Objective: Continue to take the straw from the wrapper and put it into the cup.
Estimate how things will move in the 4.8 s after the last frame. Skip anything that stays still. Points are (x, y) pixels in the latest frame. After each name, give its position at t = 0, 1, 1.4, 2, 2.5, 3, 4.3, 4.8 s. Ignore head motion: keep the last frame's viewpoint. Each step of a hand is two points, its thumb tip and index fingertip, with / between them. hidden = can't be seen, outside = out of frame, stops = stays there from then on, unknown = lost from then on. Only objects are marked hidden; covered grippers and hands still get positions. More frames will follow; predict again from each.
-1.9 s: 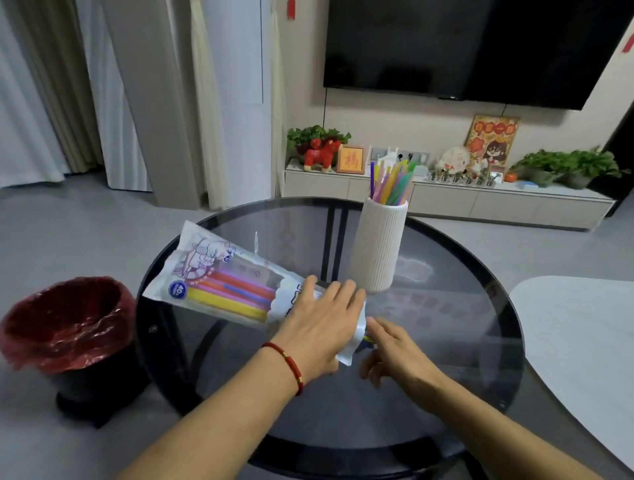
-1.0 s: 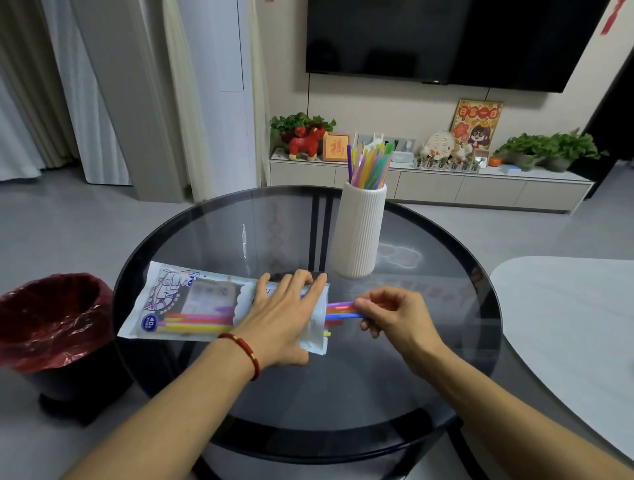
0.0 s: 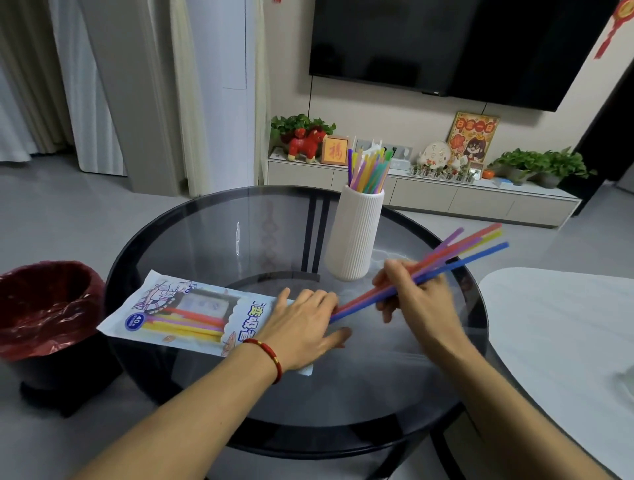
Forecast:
plastic straw wrapper: (208, 321) (208, 321) (208, 321) (208, 321) (208, 321) (207, 319) (229, 279) (195, 314)
bunch of blue, pink, yellow and purple straws: (418, 274) (429, 272) (465, 168) (379, 161) (372, 176) (372, 176) hidden hidden
left hand: (349, 326)/(334, 316) (332, 315)/(321, 297) (324, 298)/(314, 283) (324, 296)/(314, 283) (325, 303)/(314, 288) (296, 391)/(317, 301) (290, 332)/(339, 272) (298, 355)/(305, 281)
right hand: (389, 263)/(379, 285) (399, 276)/(394, 295) (426, 158)/(412, 171) (370, 130)/(386, 137) (377, 142)/(381, 118) (399, 205)/(388, 188) (333, 321)/(326, 324) (412, 296)/(402, 294)

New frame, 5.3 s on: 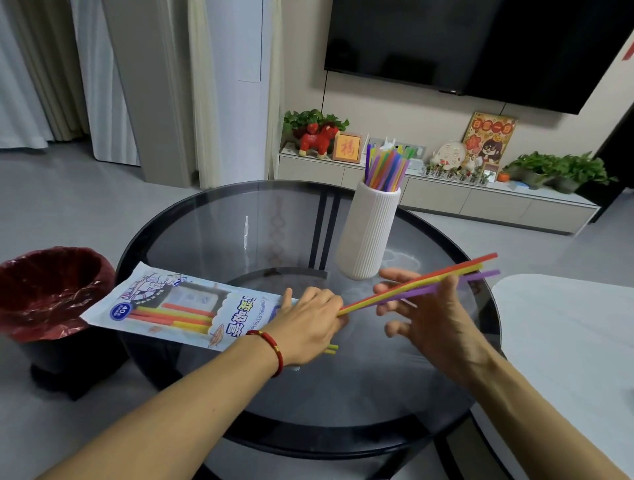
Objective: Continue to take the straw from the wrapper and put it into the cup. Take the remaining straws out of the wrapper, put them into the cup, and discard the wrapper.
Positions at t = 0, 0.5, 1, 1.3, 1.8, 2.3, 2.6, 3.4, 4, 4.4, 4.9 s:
plastic straw wrapper: (198, 313) (191, 309) (191, 309) (191, 309) (191, 309) (191, 309) (191, 309) (213, 305) (260, 226) (226, 269) (213, 302)
bunch of purple, red and yellow straws: (418, 284) (423, 266) (419, 270) (440, 266) (498, 125) (412, 132) (396, 164) (391, 171) hidden hidden hidden
bunch of red and yellow straws: (193, 321) (193, 321) (193, 321) (193, 321) (193, 321) (193, 321) (193, 321) (211, 314) (267, 263) (343, 308) (386, 308)
left hand: (340, 314)/(333, 323) (353, 319)/(347, 310) (312, 320)/(327, 306) (313, 317)/(323, 300) (317, 312)/(322, 289) (314, 321)/(327, 296) (326, 322)/(327, 290) (313, 357)/(317, 306) (312, 336)/(378, 284) (286, 320)/(335, 263) (337, 321)/(329, 319)
right hand: (447, 277)/(378, 275) (374, 276)/(366, 289) (387, 283)/(383, 301) (399, 277)/(389, 299) (440, 133)/(415, 154) (384, 136)/(397, 153) (385, 131)/(415, 84) (362, 296)/(350, 298) (334, 323)/(317, 324) (367, 314)/(360, 313) (416, 290)/(399, 292)

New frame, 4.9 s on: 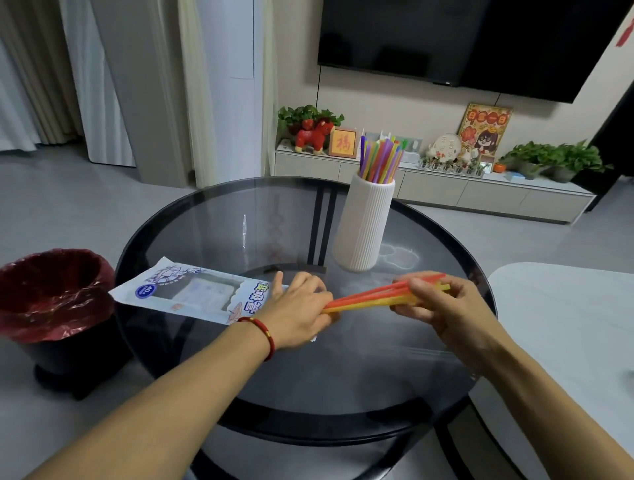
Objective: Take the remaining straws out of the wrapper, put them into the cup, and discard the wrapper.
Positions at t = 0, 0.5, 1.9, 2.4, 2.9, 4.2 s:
plastic straw wrapper: (213, 297) (202, 300) (202, 300) (202, 300) (202, 300) (30, 276)
bunch of red and yellow straws: (381, 296) (413, 239) (415, 98) (376, 160) (376, 160) hidden
left hand: (335, 313)/(327, 312) (332, 330)/(331, 296) (327, 300)/(323, 273) (323, 300)/(320, 272) (324, 316)/(317, 274) (12, 286)/(14, 265)
right hand: (411, 279)/(395, 282) (391, 227)/(388, 258) (390, 132)/(388, 154) (385, 104)/(420, 76) (381, 123)/(384, 114) (68, 267)/(67, 273)

